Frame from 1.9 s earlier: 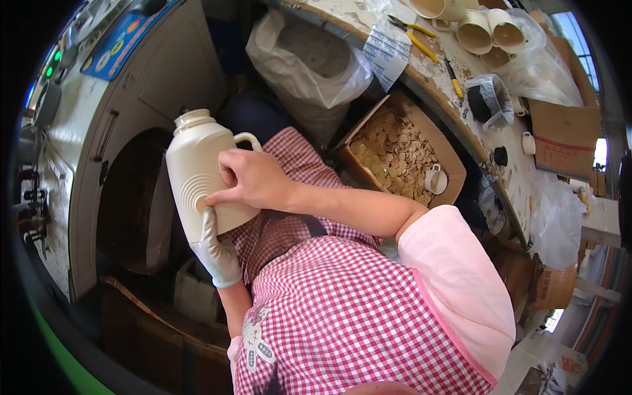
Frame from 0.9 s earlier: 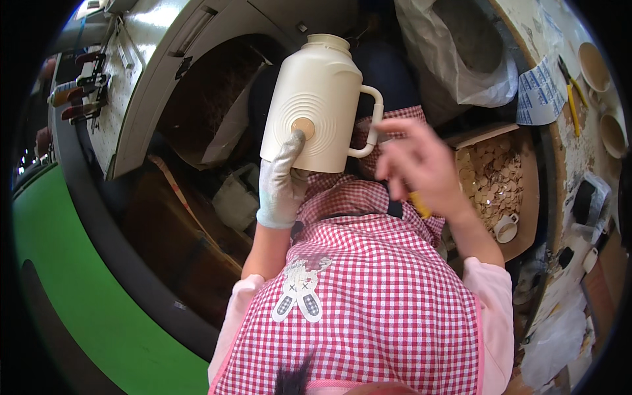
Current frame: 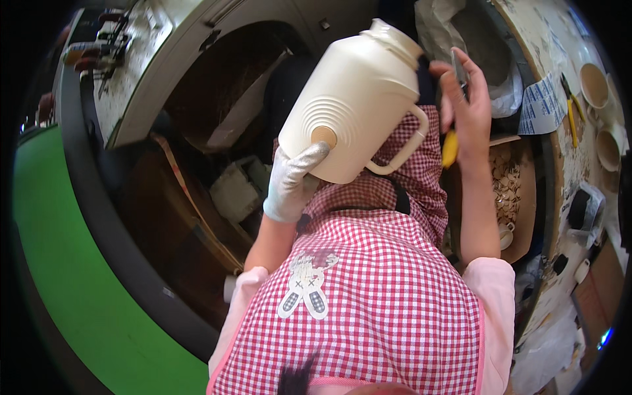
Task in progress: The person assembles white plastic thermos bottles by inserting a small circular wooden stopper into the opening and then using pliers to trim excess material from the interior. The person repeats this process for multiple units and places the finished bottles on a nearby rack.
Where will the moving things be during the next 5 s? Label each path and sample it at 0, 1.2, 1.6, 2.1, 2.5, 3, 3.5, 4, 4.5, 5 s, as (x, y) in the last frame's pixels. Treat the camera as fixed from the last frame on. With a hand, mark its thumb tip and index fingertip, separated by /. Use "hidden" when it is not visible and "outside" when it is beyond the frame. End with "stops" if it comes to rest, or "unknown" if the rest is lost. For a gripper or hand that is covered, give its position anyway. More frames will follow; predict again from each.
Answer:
cream plastic thermos shell: (351, 104) (335, 116) (336, 114) (339, 109) (361, 109) (366, 99) (382, 105) hidden hidden (76, 41)
yellow and black trimming knife: (454, 118) (348, 136) (352, 131) (401, 129) (452, 129) (427, 140) (546, 130) (575, 96) (583, 170) (583, 170)
small round tan disc: (324, 137) (343, 119) (344, 115) (362, 116) (336, 129) (319, 119) (358, 154) (39, 122) hidden hidden
left hand: (322, 143)/(322, 112) (333, 135)/(337, 121) (334, 130)/(336, 118) (361, 132)/(360, 126) (323, 136)/(329, 120) (328, 120)/(316, 104) (284, 101)/(286, 82) (53, 175)/(49, 178) unknown
right hand: (442, 80)/(438, 55) (367, 143)/(350, 123) (372, 140)/(355, 117) (386, 146)/(370, 121) (450, 72)/(441, 56) (457, 98)/(439, 42) (553, 71)/(534, 56) (572, 106)/(580, 100) (399, 65)/(393, 53) (404, 63)/(397, 53)

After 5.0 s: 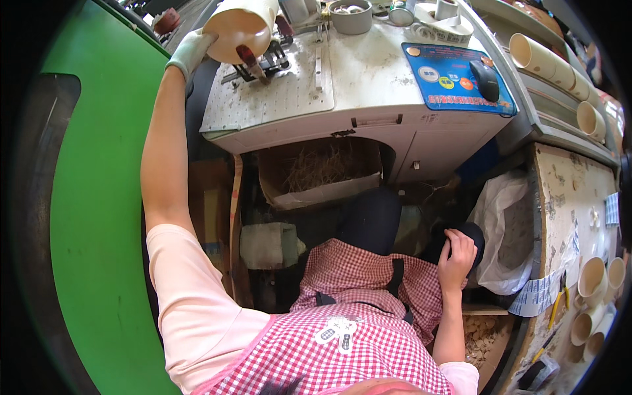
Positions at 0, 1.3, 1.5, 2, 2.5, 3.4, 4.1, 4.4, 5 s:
cream plastic thermos shell: (243, 24) hidden hidden (227, 40) stops
cream plastic thermos shell: hidden (239, 234) (351, 248) (401, 310) (372, 300) (311, 276) (320, 278) (306, 234) (307, 197)
yellow and black trimming knife: (543, 348) (543, 348) (543, 348) (543, 348) hidden hidden (372, 333) (363, 309) (565, 311)
cream plastic sprue with stem: hidden (235, 232) (275, 243) (414, 268) (332, 292) (341, 320) (340, 331) (312, 264) hidden
left hand: (216, 34)/(220, 34) (260, 257)/(259, 250) (335, 303)/(335, 299) (401, 290)/(419, 255) (359, 313)/(355, 289) (340, 314)/(339, 303) (344, 319)/(343, 315) (328, 259)/(322, 241) (312, 212)/(302, 206)
right hand: (450, 241)/(450, 232) (431, 248)/(430, 239) (426, 253)/(413, 231) (435, 302)/(447, 277) (547, 341)/(546, 344) (355, 291)/(365, 301) (355, 314)/(360, 333) (362, 291)/(358, 316) (558, 316)/(557, 312)

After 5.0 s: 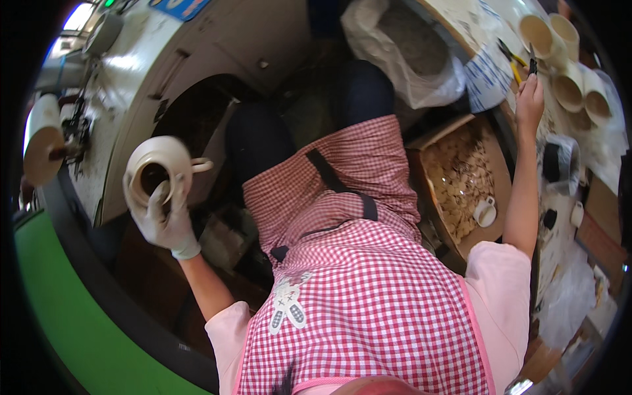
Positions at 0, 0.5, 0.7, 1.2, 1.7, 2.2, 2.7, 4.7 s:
cream plastic thermos shell: (160, 171) (167, 150) (173, 142) (161, 156) (222, 178) (221, 189) (220, 182) (317, 146)
yellow and black trimming knife: (532, 68) (533, 97) stops
left hand: (177, 177)/(163, 182) (169, 162)/(160, 156) (171, 161)/(167, 156) (184, 166)/(168, 173) (277, 195)/(188, 160) (278, 204)/(217, 177) (277, 200)/(213, 170) (280, 182)/(294, 150)
right hand: (529, 76)/(524, 74) (487, 76)/(484, 64) (407, 58)/(404, 49) (421, 53)/(425, 55) (298, 184)/(261, 179) (267, 208)/(242, 194) (264, 203)/(237, 192) unknown

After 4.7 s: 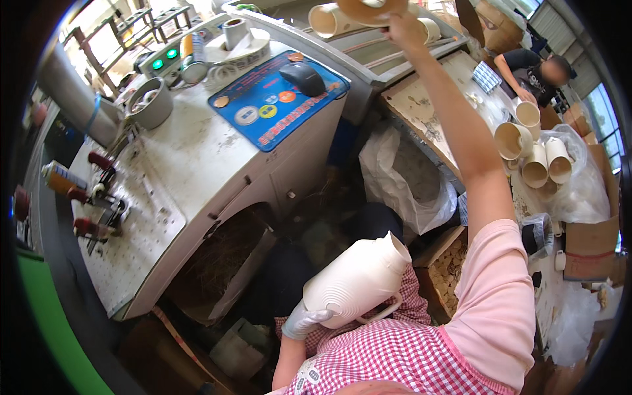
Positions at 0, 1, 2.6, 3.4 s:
cream plastic thermos shell: (357, 281) (359, 270) (346, 284) (336, 275)
small round tan disc: hidden hidden (405, 271) (355, 298)
left hand: (331, 312)/(334, 284) (337, 297)/(337, 279) (341, 314)/(336, 296) (347, 307)/(339, 294)
right hand: (380, 21)/(379, 24) (397, 25)/(402, 24) (410, 268)/(408, 259) (358, 298)/(361, 297)

